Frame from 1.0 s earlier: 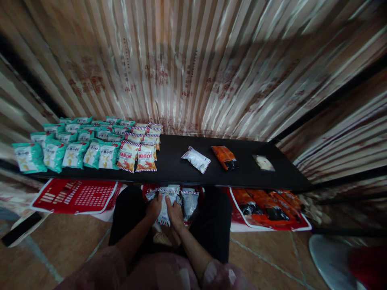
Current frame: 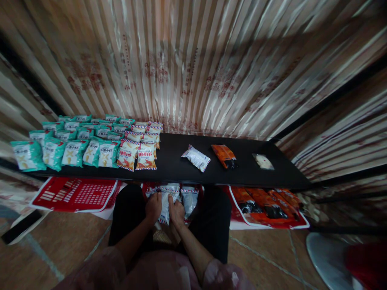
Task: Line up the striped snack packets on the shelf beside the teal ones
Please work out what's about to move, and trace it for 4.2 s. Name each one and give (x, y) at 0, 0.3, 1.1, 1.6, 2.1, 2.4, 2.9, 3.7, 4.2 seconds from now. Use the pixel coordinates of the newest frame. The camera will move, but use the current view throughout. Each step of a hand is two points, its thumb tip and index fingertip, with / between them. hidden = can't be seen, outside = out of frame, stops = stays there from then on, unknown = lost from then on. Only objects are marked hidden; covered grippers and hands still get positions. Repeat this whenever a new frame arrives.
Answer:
left hand: (159, 194)/(161, 197) (164, 200)/(168, 197) (176, 225)/(172, 199) (169, 222)/(171, 200) (169, 216)/(171, 198) (170, 211)/(172, 198) (172, 209)/(174, 201) (170, 196)/(165, 200) (171, 194)/(170, 193)
right hand: (172, 195)/(170, 202) (173, 195)/(171, 202) (173, 194)/(172, 201) (172, 194)/(172, 201) (176, 193)/(173, 198) (176, 193)/(182, 190) (175, 194)/(169, 197) (167, 203)/(166, 199) (174, 195)/(172, 197)

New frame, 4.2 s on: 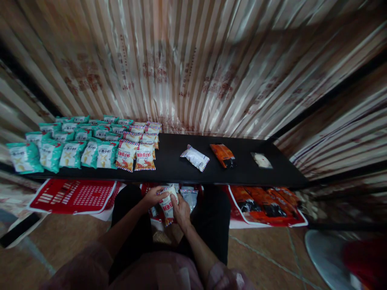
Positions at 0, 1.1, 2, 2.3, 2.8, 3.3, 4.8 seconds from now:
striped-edge snack packet: (169, 206) (170, 196) (169, 187) (171, 182) (172, 170) (173, 160) (174, 139)
left hand: (170, 194)/(169, 193) (168, 195)/(168, 195) (166, 184)/(167, 187) (167, 178)/(168, 181) (167, 166)/(168, 167) (169, 157)/(169, 157) (170, 143)/(169, 139)
right hand: (173, 195)/(172, 197) (178, 190)/(171, 191) (172, 189)/(172, 185) (173, 182)/(174, 179) (175, 169)/(175, 166) (177, 159)/(177, 155) (176, 141)/(178, 138)

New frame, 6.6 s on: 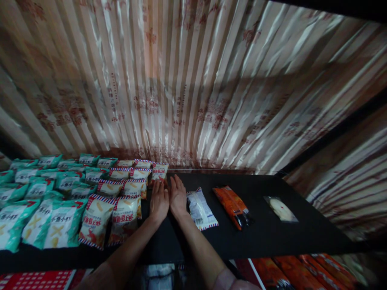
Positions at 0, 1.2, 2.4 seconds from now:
striped-edge snack packet: (200, 209) (186, 231) (177, 267)
left hand: (165, 191)/(164, 184) (177, 244)/(177, 222) (161, 271)/(170, 252)
right hand: (170, 189)/(170, 178) (176, 223)/(174, 209) (164, 260)/(159, 239)

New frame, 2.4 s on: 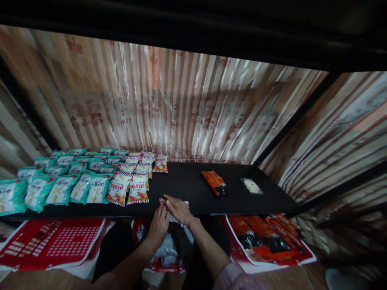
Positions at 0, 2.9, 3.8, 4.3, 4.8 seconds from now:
striped-edge snack packet: (175, 212) (179, 217) (174, 218) (169, 220) (166, 229)
left hand: (165, 217)/(171, 206) (172, 223)/(171, 221) (169, 220)/(166, 219) (164, 219)/(161, 220) (165, 224)/(162, 224)
right hand: (167, 201)/(163, 196) (187, 214)/(180, 215) unknown

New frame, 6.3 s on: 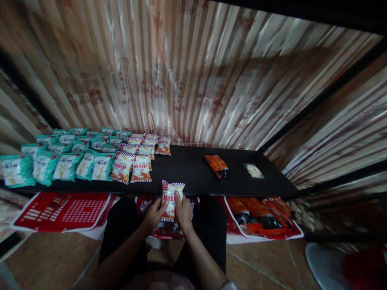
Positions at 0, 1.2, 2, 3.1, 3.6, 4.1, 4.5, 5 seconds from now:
striped-edge snack packet: (171, 200) (168, 184) (167, 176) (170, 163) (169, 157) (169, 152) (168, 150) (166, 149)
right hand: (178, 192)/(174, 197) (173, 188)/(170, 192) (170, 177)/(169, 179) (172, 165)/(172, 167) (171, 161)/(171, 162) (171, 156)/(171, 157) (169, 154)/(170, 155) (168, 153)/(170, 152)

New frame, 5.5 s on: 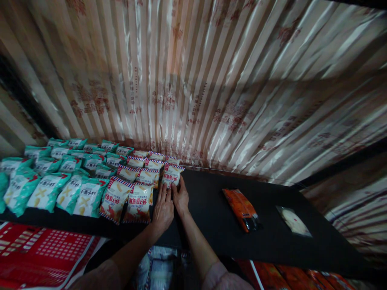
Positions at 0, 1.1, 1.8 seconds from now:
left hand: (170, 201)/(171, 188) (173, 209)/(175, 196) (179, 270)/(185, 253)
right hand: (175, 184)/(180, 175) (178, 193)/(181, 187) (184, 249)/(178, 235)

